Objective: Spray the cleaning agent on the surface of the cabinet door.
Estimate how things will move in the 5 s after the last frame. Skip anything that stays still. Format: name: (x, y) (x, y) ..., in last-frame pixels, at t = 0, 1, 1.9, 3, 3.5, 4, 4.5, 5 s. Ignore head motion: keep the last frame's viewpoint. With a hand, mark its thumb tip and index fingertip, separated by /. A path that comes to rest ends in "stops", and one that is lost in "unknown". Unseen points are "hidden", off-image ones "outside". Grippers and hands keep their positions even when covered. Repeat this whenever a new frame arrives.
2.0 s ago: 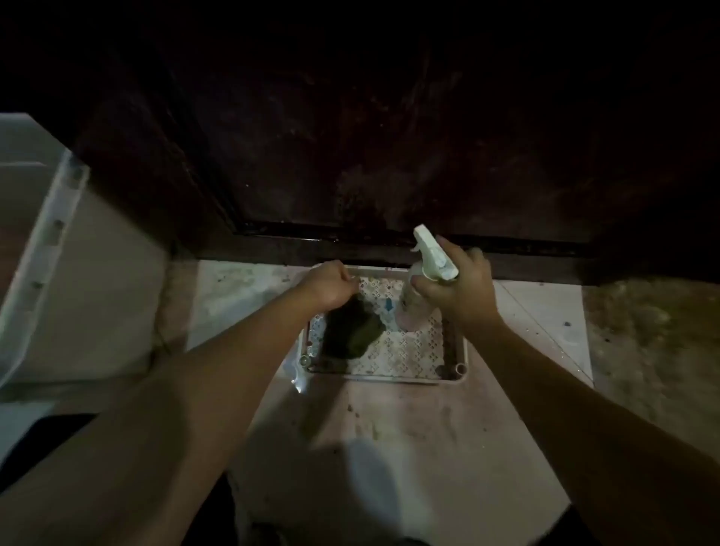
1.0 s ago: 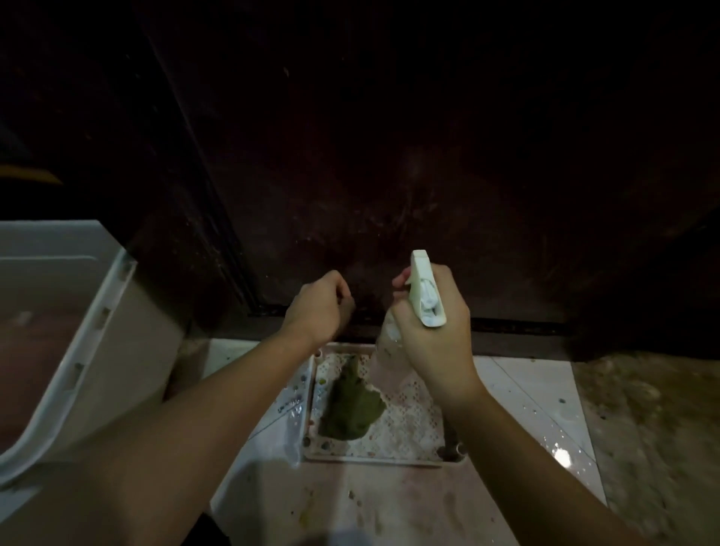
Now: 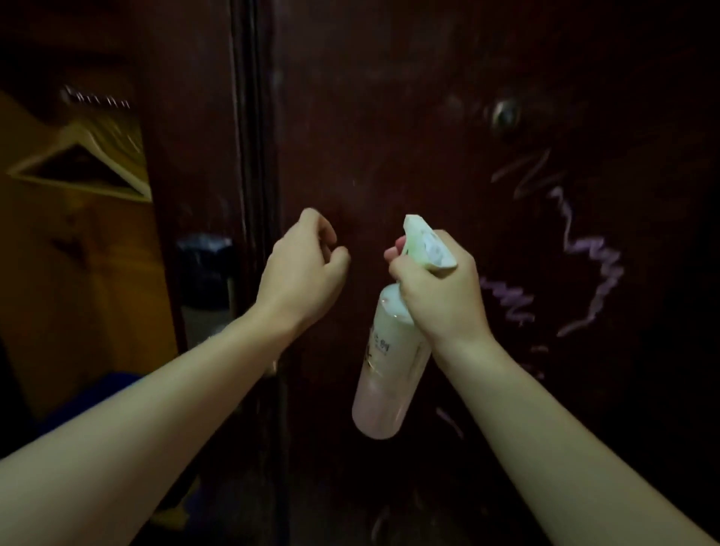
spray bottle with pink liquid: (395, 341) (377, 114) (457, 179) (511, 282) (530, 285) (546, 320) (562, 338) (578, 359)
left hand: (342, 244)/(334, 239) (310, 103)/(304, 21) (360, 154)/(353, 31) (406, 195)/(420, 91) (410, 198)/(439, 97) (419, 218)/(448, 116) (431, 226)/(455, 126) (435, 231)/(457, 134)
right hand: (394, 257)/(392, 248) outside (475, 42)/(470, 37) (516, 164)/(506, 171) (544, 166)/(540, 188) (558, 214)/(558, 227) (574, 233)/(570, 240) (594, 254)/(593, 261)

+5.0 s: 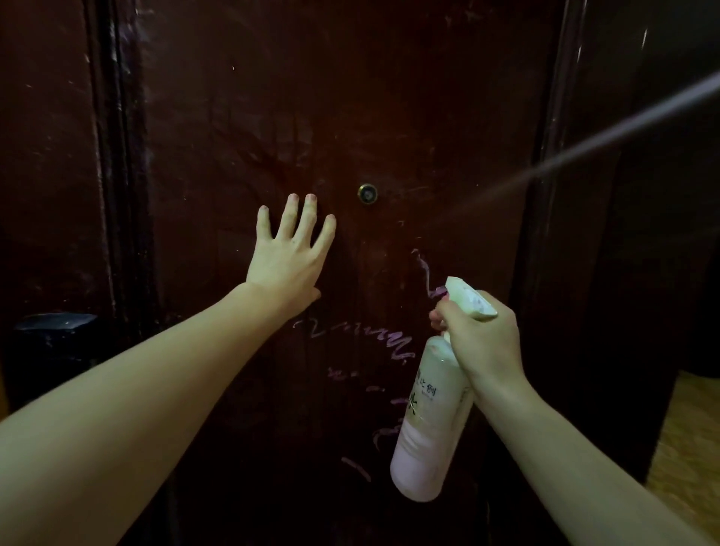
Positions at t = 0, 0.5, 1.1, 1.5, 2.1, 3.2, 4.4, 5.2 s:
spray bottle with pink liquid: (438, 396) (451, 414) (465, 433) (467, 440) (412, 466) (440, 475) (459, 485) (418, 518)
left hand: (321, 291)/(330, 209) (325, 292)/(329, 210) (335, 294)/(330, 214) (335, 294)/(330, 216) (323, 304)/(328, 223) (337, 307)/(327, 230) (342, 307)/(334, 236) (308, 346)/(307, 261)
right hand: (438, 306)/(439, 312) (450, 324)/(451, 335) (466, 347)/(470, 360) (468, 351)/(468, 360) (393, 379)/(397, 387) (434, 385)/(439, 399) (448, 398)/(452, 405) (394, 423)/(397, 432)

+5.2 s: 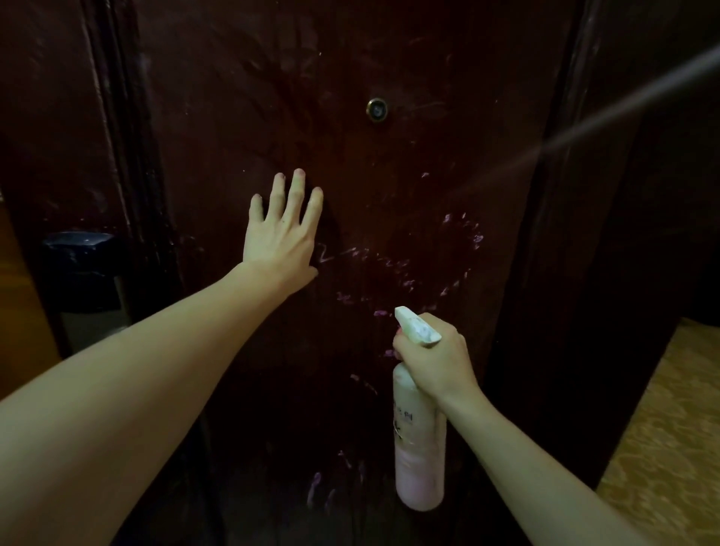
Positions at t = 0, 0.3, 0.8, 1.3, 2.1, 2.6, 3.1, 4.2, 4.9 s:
spray bottle with pink liquid: (419, 414) (407, 419) (372, 400) (383, 421) (427, 437) (450, 433) (467, 448) (435, 485) (426, 496)
left hand: (318, 270)/(314, 184) (316, 273)/(315, 189) (309, 273)/(306, 192) (307, 277)/(307, 205) (323, 310)/(329, 266) (330, 325)/(328, 277) (342, 344)/(332, 289) (328, 366)/(320, 309) (326, 378)/(316, 319)
right hand: (399, 337)/(401, 345) (380, 344)/(384, 350) (351, 324)/(356, 334) (370, 344)/(374, 353) (413, 369)/(418, 371) (434, 367)/(437, 369) (445, 377)/(451, 384) (397, 419)/(410, 429) (394, 428)/(403, 434)

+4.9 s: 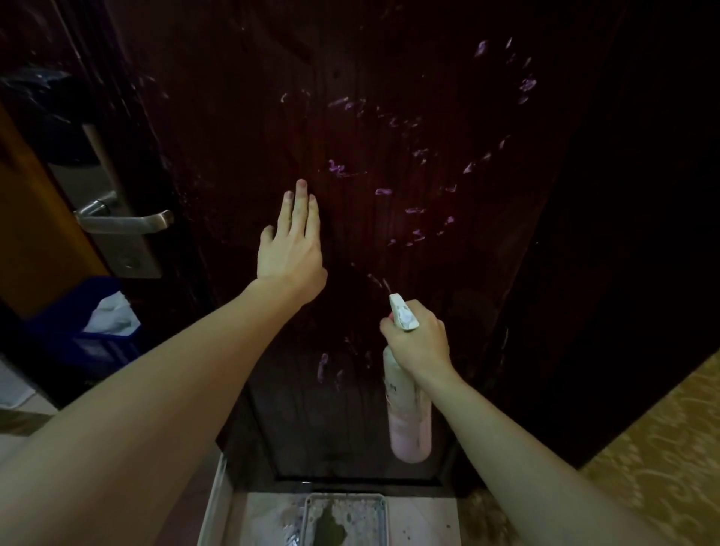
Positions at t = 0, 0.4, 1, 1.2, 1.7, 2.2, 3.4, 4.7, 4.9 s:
spray bottle with pink liquid: (406, 385) (405, 388) (396, 398) (391, 403) (375, 420) (361, 426) (344, 450) (365, 454) (365, 452)
left hand: (319, 260)/(306, 194) (319, 275)/(304, 213) (310, 296)/(306, 232) (310, 301)/(304, 239) (300, 313)/(301, 253) (296, 318)/(301, 261) (326, 387)/(295, 346) (336, 397)/(303, 364) (331, 397)/(304, 362)
right hand: (385, 318)/(392, 325) (384, 329)/(391, 333) (373, 334)/(379, 344) (376, 341)/(379, 346) (366, 364)/(371, 369) (351, 376)/(354, 376) (332, 401)/(336, 414) (362, 413)/(364, 418) (366, 413)/(369, 415)

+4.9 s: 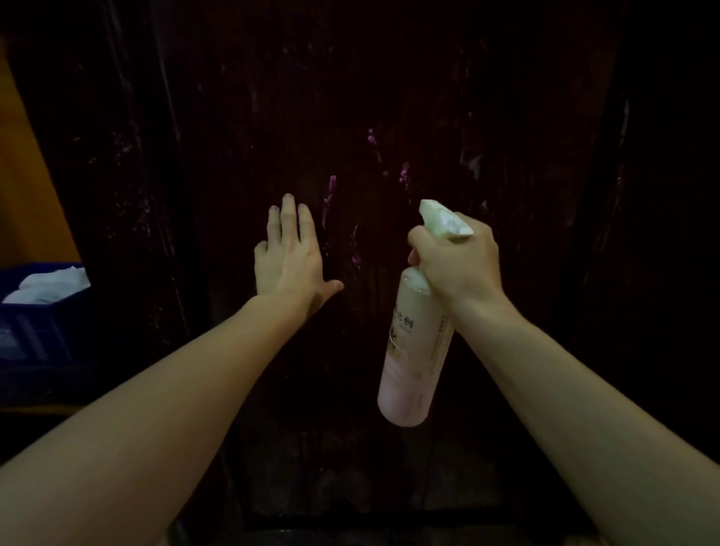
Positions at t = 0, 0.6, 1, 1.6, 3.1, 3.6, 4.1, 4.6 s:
spray bottle with pink liquid: (419, 325) (389, 387) (367, 404) (350, 405) (485, 373) (499, 439) (450, 467) (396, 476)
left hand: (343, 282)/(301, 199) (325, 289)/(295, 205) (299, 308)/(270, 228) (295, 319)/(275, 240) (414, 314)/(420, 254) (406, 328)/(425, 280) (362, 380)/(369, 328) (319, 412)/(321, 354)
right hand: (417, 233)/(420, 245) (362, 295)/(367, 299) (334, 316)/(343, 321) (334, 316)/(339, 323) (493, 284)/(496, 292) (485, 350)/(489, 358) (422, 386)/(428, 394) (368, 403)/(376, 413)

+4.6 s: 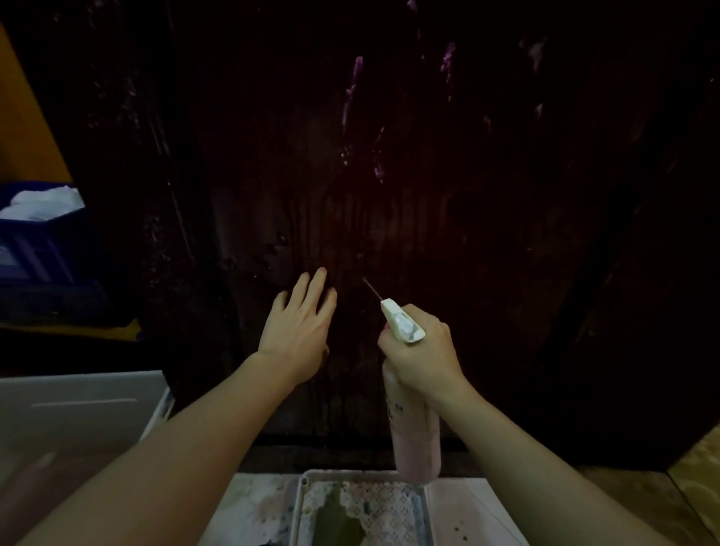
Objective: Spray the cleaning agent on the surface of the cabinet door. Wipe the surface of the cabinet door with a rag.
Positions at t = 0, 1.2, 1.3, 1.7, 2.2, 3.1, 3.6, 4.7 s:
spray bottle with pink liquid: (411, 401) (390, 425) (398, 427) (443, 460) (467, 504) (478, 510) (478, 510) hidden
green rag: (336, 524) (336, 524) (336, 524) (336, 524) (336, 524) (346, 537) (349, 528) hidden
left hand: (329, 338)/(333, 279) (330, 362)/(324, 313) (334, 367)/(331, 319) (376, 402)/(377, 386) (388, 463)/(382, 450) (345, 497)/(336, 485) (334, 540)/(338, 528) outside
right hand: (383, 329)/(393, 339) (385, 378)/(389, 378) (393, 385)/(397, 383) (435, 415)/(442, 416) (462, 468)/(472, 463) (369, 510)/(375, 512) (365, 528)/(374, 514) outside

